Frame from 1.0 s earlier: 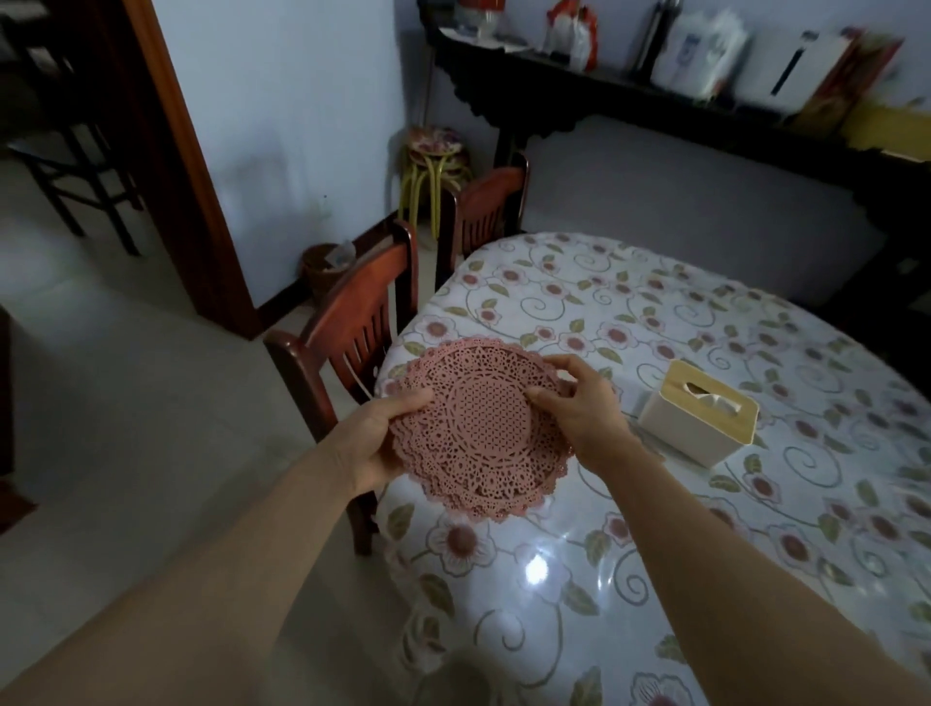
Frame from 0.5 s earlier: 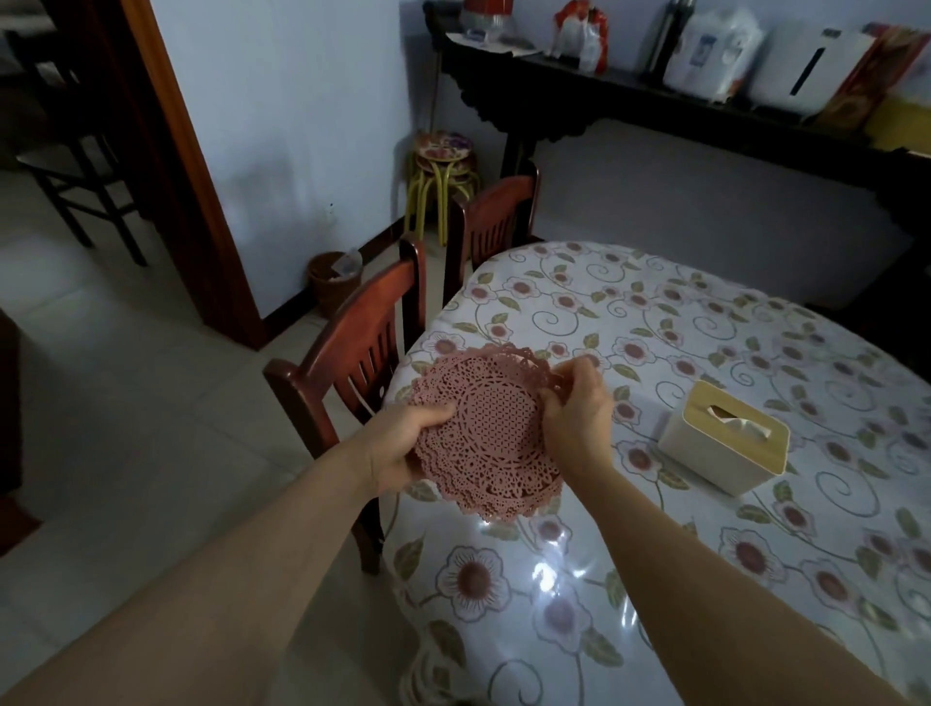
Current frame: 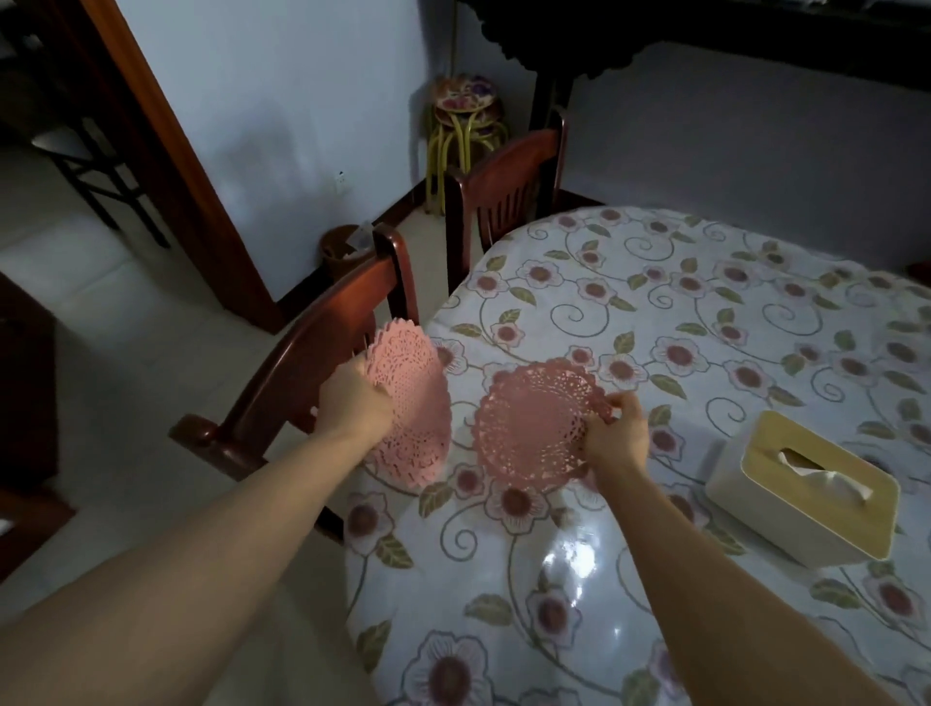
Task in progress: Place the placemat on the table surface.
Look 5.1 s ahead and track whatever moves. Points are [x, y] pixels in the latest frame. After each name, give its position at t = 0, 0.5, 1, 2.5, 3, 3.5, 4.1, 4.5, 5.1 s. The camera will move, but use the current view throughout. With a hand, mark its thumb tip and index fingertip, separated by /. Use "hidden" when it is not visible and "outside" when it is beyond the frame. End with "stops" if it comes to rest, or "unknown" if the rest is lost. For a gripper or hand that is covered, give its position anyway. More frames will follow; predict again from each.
pink lace placemat: [538, 425] [531, 454] [527, 438] stops
pink lace placemat: hidden hidden hidden hidden hidden hidden [669, 432] outside outside
stack of pink lace placemats: [406, 403] [451, 378] [469, 334] [554, 267] [519, 264] [548, 277] [631, 427] outside outside
left hand: [375, 386]/[379, 356] [420, 357]/[414, 334] [447, 308]/[434, 284] [533, 233]/[522, 229] [502, 238]/[497, 231] [528, 243]/[509, 228] [588, 368]/[564, 316] [884, 527]/[845, 446] outside
right hand: [604, 421]/[600, 400] [513, 398]/[564, 374] [484, 340]/[542, 323] [639, 277]/[640, 268] [637, 285]/[650, 278] [592, 267]/[620, 286] [709, 450]/[740, 451] outside outside

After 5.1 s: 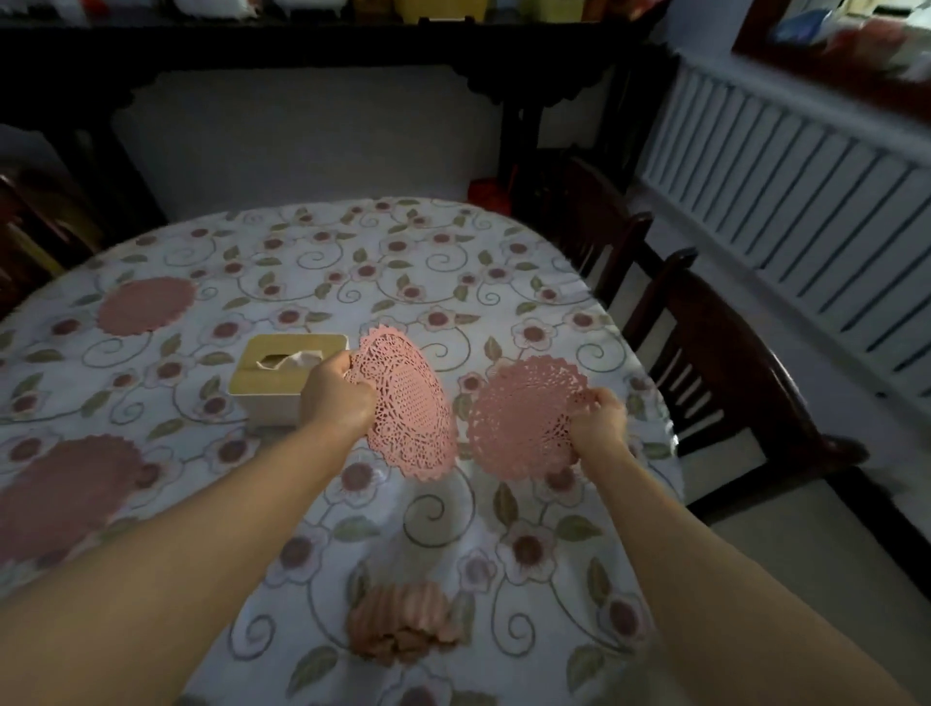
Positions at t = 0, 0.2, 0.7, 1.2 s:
pink lace placemat: [528, 418] [519, 418] [529, 443] [530, 430]
stack of pink lace placemats: [403, 402] [405, 406] [429, 382] [458, 315]
left hand: [359, 382]/[352, 349] [363, 382]/[351, 352] [393, 364]/[398, 343] [406, 302]/[399, 283]
right hand: [590, 421]/[574, 397] [574, 412]/[564, 390] [495, 387]/[538, 373] [501, 327]/[499, 301]

